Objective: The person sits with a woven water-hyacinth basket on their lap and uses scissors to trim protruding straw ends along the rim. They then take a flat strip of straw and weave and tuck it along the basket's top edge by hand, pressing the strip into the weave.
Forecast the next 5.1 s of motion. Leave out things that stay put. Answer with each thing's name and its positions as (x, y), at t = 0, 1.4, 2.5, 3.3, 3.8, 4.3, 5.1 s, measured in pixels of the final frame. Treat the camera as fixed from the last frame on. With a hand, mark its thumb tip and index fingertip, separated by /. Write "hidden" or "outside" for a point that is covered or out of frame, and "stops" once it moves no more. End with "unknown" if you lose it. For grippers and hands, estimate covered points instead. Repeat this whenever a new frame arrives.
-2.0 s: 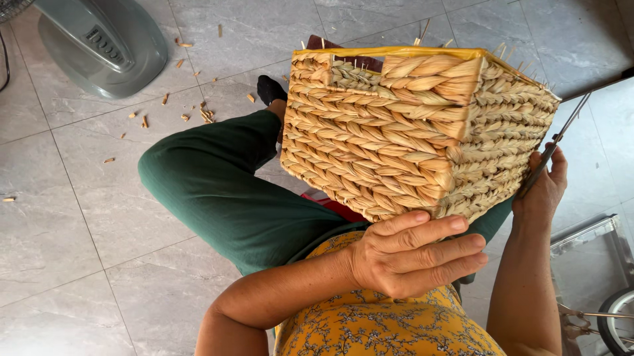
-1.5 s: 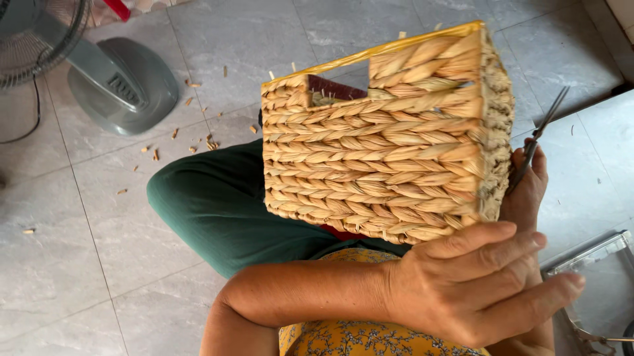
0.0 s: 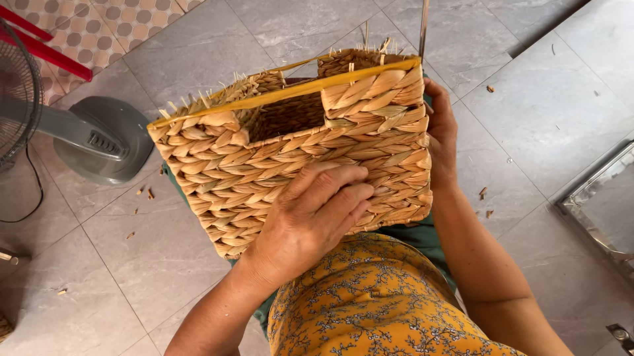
woven water-hyacinth basket: (297, 153) (304, 168) (370, 162) (428, 143) (450, 124) (448, 125) (350, 123)
metal scissors: (424, 40) (467, 208) (491, 174) (571, 134) hidden hidden (495, 109)
left hand: (366, 206)/(367, 187) (377, 223)/(381, 206) (286, 244)/(261, 190) (437, 249)/(432, 197) (419, 191)/(415, 149) (308, 125)/(317, 115) (262, 177)/(249, 164)
right hand: (399, 122)/(417, 85) (486, 229)/(470, 186) (469, 198)/(497, 154) (552, 132)/(570, 121) (548, 112)/(553, 100) (542, 114)/(548, 100) (473, 119)/(492, 106)

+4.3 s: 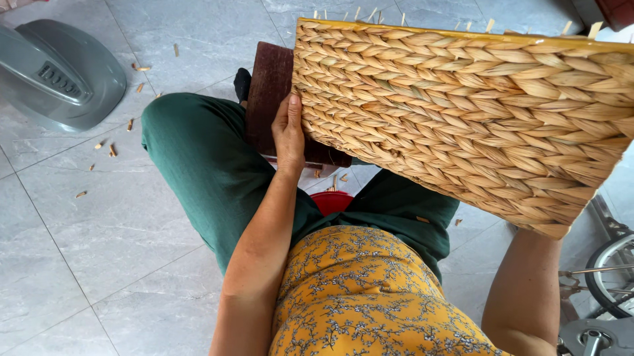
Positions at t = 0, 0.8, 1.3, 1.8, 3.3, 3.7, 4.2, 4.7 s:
woven water-hyacinth basket: (461, 119) (347, 95) (343, 88) (353, 86) (363, 96) (364, 98) (370, 133) (356, 147)
metal scissors: hidden (511, 110) (487, 114) (468, 136) (453, 158) (504, 100) (503, 144) (488, 173)
left hand: (294, 86)/(306, 79) (222, 144)/(207, 123) (219, 134)/(210, 105) (356, 136)/(378, 126) (283, 82)/(282, 80) (214, 108)/(210, 90) (237, 170)/(224, 140) (235, 221)/(226, 206)
right hand: (566, 124)/(573, 109) (484, 118)/(508, 107) (456, 135)/(489, 113) (463, 169)/(484, 125) (456, 188)/(462, 150) (484, 118)/(497, 100) (477, 159)/(500, 138) (465, 183)/(477, 171)

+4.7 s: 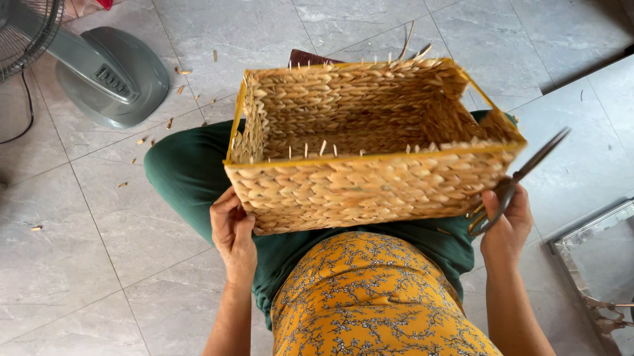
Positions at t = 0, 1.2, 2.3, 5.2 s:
woven water-hyacinth basket: (369, 148) (360, 148) (330, 135) (298, 111)
metal scissors: (513, 181) (515, 158) (359, 132) (380, 86)
tied bundle of straw strips: (414, 49) (414, 49) (414, 49) (464, 8)
left hand: (247, 218)/(239, 203) (236, 172)/(229, 160) (258, 189)/(263, 187) (235, 159)/(241, 143)
right hand: (487, 192)/(501, 179) (490, 181)/(491, 169) (358, 147)/(359, 123) outside

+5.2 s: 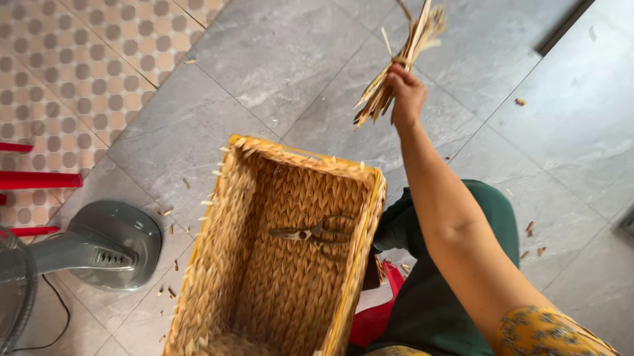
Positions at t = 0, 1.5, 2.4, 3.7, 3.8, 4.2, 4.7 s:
woven water-hyacinth basket: (277, 252) (364, 347) stops
tied bundle of straw strips: (399, 67) (368, 217) (324, 246) (345, 297) stops
flat straw strip: hidden hidden (566, 348) (449, 332) (461, 341) outside outside
left hand: (238, 338)/(236, 323) (422, 315)/(413, 306) (355, 258)/(364, 232) (472, 346)/(484, 335) (483, 355)/(497, 347) outside outside
right hand: (388, 58)/(388, 48) (418, 255)/(417, 242) outside (511, 349)/(493, 332) (497, 341)/(476, 321) (422, 319)/(427, 321) outside/(451, 353)

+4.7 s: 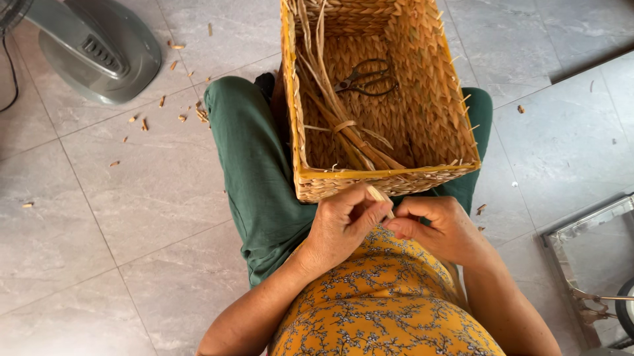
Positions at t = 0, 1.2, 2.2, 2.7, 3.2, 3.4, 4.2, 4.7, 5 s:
woven water-hyacinth basket: (376, 99) (386, 100) (374, 133) (371, 129) (365, 134) (363, 128) (371, 103) stops
flat straw strip: (396, 218) (458, 223) (389, 231) (382, 232) (361, 224) (349, 206) (370, 221) (382, 212) (387, 211)
left hand: (389, 207)/(384, 205) (318, 154)/(314, 150) (324, 181)/(323, 173) (319, 184)/(321, 168) (310, 174)/(316, 162) (318, 172)/(313, 170) (264, 175)/(268, 171) (302, 175)/(300, 168) (310, 173)/(309, 163)
right hand: (391, 223)/(398, 224) (445, 157)/(438, 160) (373, 208)/(370, 228) (359, 203)/(357, 224) (344, 197)/(341, 215) (346, 200)/(348, 202) (291, 165)/(297, 161) (313, 160)/(313, 154) (318, 167)/(324, 158)

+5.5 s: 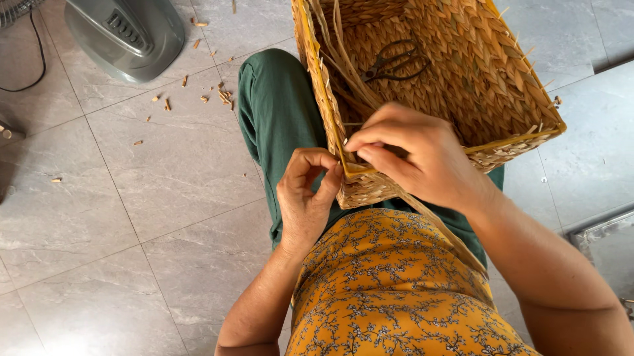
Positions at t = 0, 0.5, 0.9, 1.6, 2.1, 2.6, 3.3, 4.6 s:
woven water-hyacinth basket: (421, 94) (419, 96) (418, 96) (418, 86) (414, 81) (406, 62) (417, 32) (417, 36)
flat straw strip: (424, 210) (411, 184) (458, 220) (365, 207) (398, 56) (421, 42) (387, 40) (350, 60)
left hand: (339, 166)/(332, 167) (324, 172)/(322, 171) (320, 181)/(317, 177) (346, 179)/(350, 163) (353, 161)/(347, 157) (336, 144)/(331, 140) (333, 129)/(330, 125) (339, 143)/(328, 125)
right hand: (366, 152)/(360, 148) (394, 182)/(400, 179) (379, 222)/(382, 212) (379, 255)/(366, 235) (427, 1)/(411, 4) outside outside/(382, 21) (350, 39)/(343, 68)

